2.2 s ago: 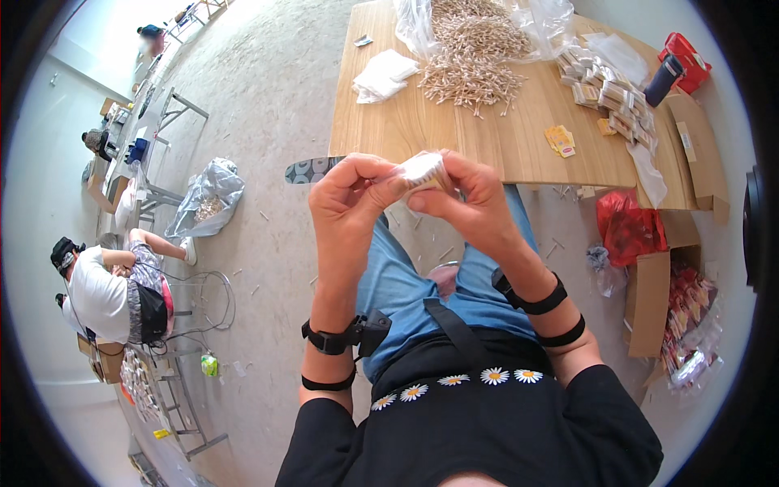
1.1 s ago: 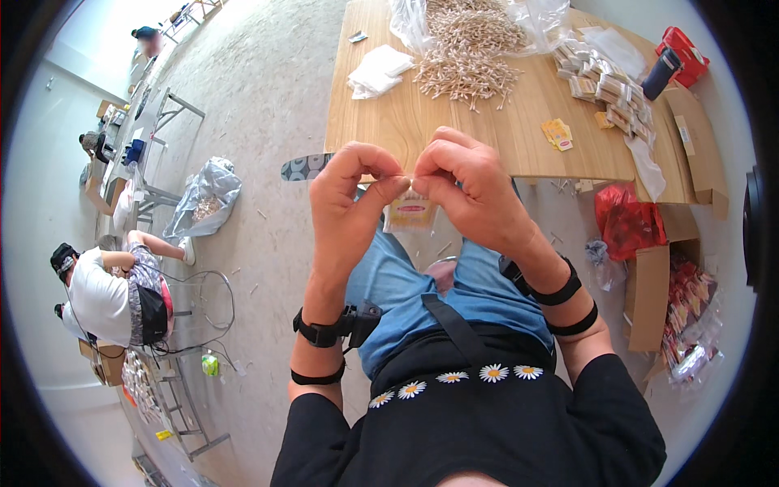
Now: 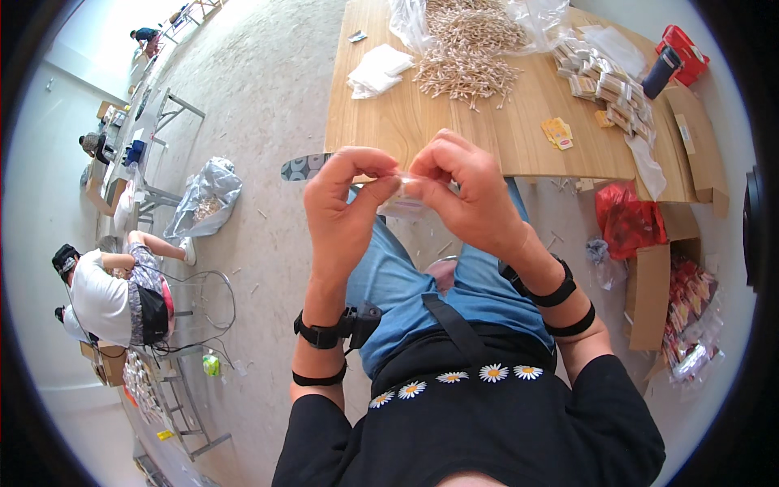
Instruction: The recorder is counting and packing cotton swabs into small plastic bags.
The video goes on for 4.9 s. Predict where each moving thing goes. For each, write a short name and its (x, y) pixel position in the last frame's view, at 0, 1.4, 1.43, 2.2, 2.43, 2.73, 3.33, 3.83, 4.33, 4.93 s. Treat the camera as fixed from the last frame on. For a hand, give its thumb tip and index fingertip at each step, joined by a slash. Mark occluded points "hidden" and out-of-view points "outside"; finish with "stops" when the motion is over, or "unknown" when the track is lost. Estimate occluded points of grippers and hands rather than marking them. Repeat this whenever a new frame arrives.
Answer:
filled cotton swab packet with yellow label: (405, 198) (420, 202) (421, 202) (426, 192) (423, 193) (428, 165) (431, 183) (439, 170) (427, 177) (448, 152)
left hand: (390, 181)/(381, 157) (398, 187)/(398, 167) (399, 185)/(400, 167) (404, 184)/(393, 158) (398, 188)/(385, 163) (426, 203)/(415, 174) (423, 198)/(425, 183) (425, 174)/(431, 166) (377, 131)/(417, 144) (380, 134)/(422, 141)
right hand: (414, 189)/(426, 177) (414, 223)/(430, 212) (414, 223)/(430, 213) (420, 214)/(430, 204) (418, 214)/(423, 202) (423, 180)/(417, 170) (436, 145)/(440, 161) (449, 137)/(454, 165) (442, 141)/(447, 163) (478, 122)/(464, 140)

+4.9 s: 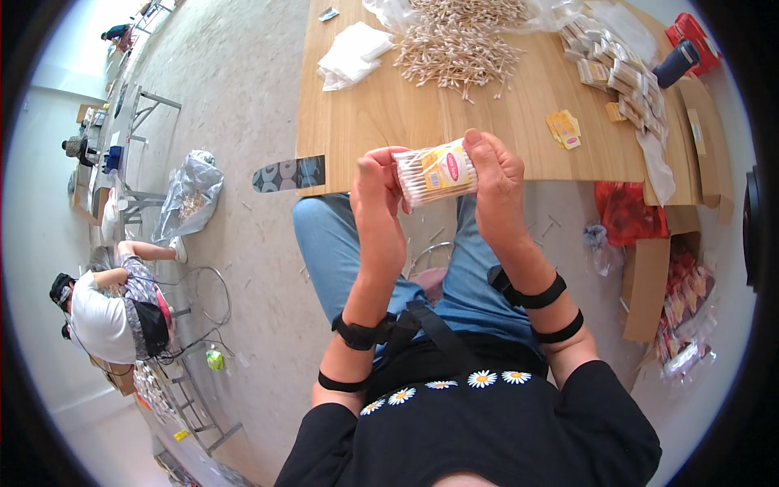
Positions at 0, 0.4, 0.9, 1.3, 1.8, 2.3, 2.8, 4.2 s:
filled cotton swab packet with yellow label: (436, 172) (439, 172) (431, 191) (505, 137) (507, 137) (510, 138) (444, 169) (452, 187)
left hand: (351, 158)/(404, 156) (420, 172)/(417, 160) (392, 163)/(415, 175) (404, 178)/(412, 188) (425, 177)/(424, 185) (433, 194)/(420, 176) (439, 187)/(433, 174) (380, 147)/(429, 160)
right hand: (474, 132)/(456, 153) (473, 132)/(459, 155) (451, 141)/(448, 170) (509, 114)/(522, 130) (502, 122)/(511, 133) (520, 102)/(523, 119) (493, 147)/(491, 176) (485, 154)/(469, 162)

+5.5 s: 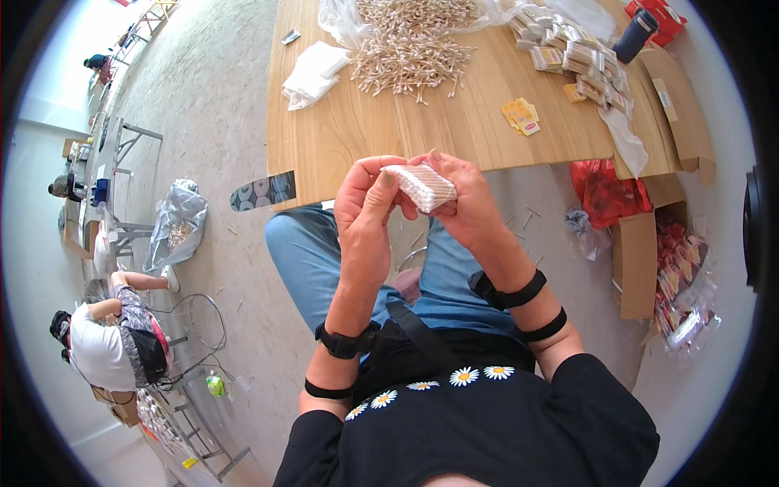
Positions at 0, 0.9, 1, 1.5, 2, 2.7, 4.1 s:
filled cotton swab packet with yellow label: (421, 186) (423, 194) (423, 192) (430, 185) (469, 126) (524, 73) hidden
left hand: (385, 171)/(402, 161) (385, 175)/(404, 179) (390, 178)/(405, 176) (407, 189)/(407, 172) (387, 201)/(387, 197) (394, 194)/(392, 191) (319, 81)/(319, 70)
right hand: (436, 153)/(412, 166) (433, 164)/(414, 173) (433, 164)/(414, 174) (442, 163)/(428, 170) (473, 109)/(478, 109) (546, 63)/(548, 69) (467, 167)/(473, 171)

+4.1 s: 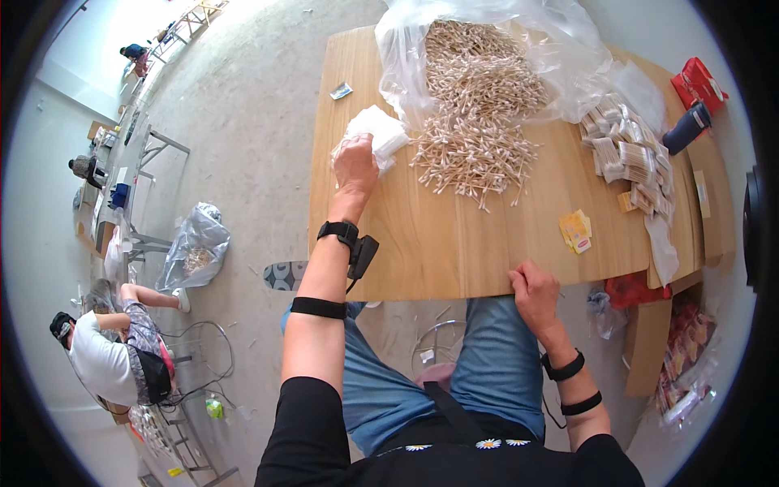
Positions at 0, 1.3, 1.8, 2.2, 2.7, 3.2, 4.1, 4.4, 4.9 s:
empty clear zip bag: (353, 151) (309, 358) (234, 308) (237, 285) (248, 284) (260, 278) (277, 277) (282, 279) (288, 278)
left hand: (370, 150)/(371, 138) (356, 340)/(351, 330) (261, 283)/(262, 287) (263, 260)/(264, 267) (275, 258)/(274, 259) (291, 259)/(284, 253) (296, 255)/(290, 256) (305, 256)/(296, 256) (301, 280)/(293, 279)
right hand: (514, 274)/(519, 277) (369, 314)/(376, 300) (433, 277)/(430, 236) stops

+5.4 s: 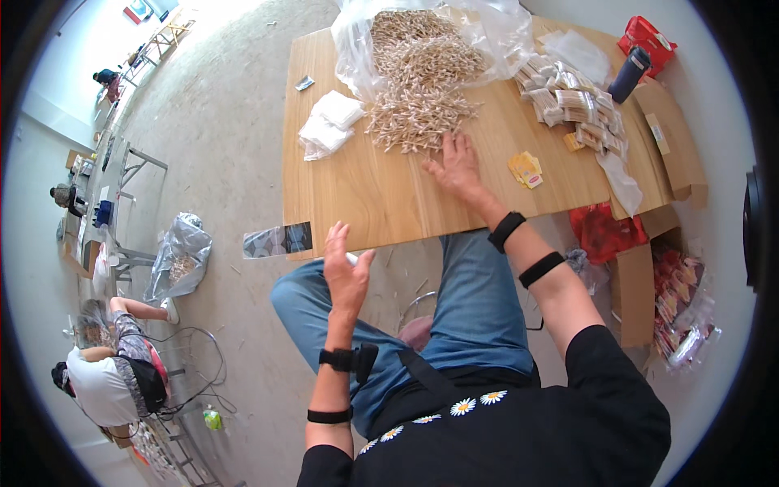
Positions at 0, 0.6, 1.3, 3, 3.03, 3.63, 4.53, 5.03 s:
small bunch of cotton swabs: hidden (407, 176) (400, 196) (405, 210) (404, 209) (396, 209) stops
left hand: (366, 252)/(345, 226) (416, 230)/(397, 191) (414, 236)/(395, 200) (418, 256)/(402, 201) (416, 257)/(398, 201) (413, 255)/(392, 203) stops
right hand: (424, 165)/(448, 130) (418, 181)/(416, 152) (426, 184)/(426, 175) (427, 165)/(424, 157) (426, 167)/(424, 160) (417, 182)/(408, 175) (422, 181)/(421, 182) (405, 189)/(405, 190)

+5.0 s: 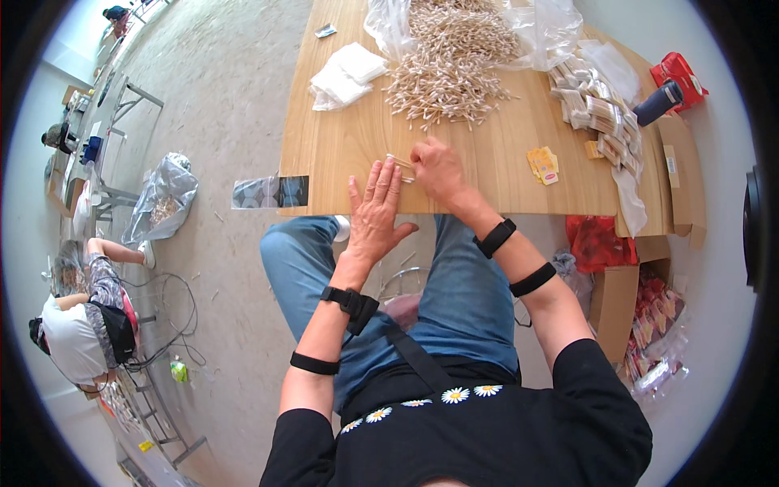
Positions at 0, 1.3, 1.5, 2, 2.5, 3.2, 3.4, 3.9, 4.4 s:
left hand: (414, 230)/(398, 169) (418, 217)/(406, 161) stops
right hand: (416, 159)/(415, 160) (451, 129)/(441, 119) (427, 153)/(427, 146) (413, 161)/(414, 160) (406, 141)/(407, 134) (450, 137)/(452, 135) (441, 154)/(446, 150) (435, 148)/(437, 149) (426, 156)/(427, 152)

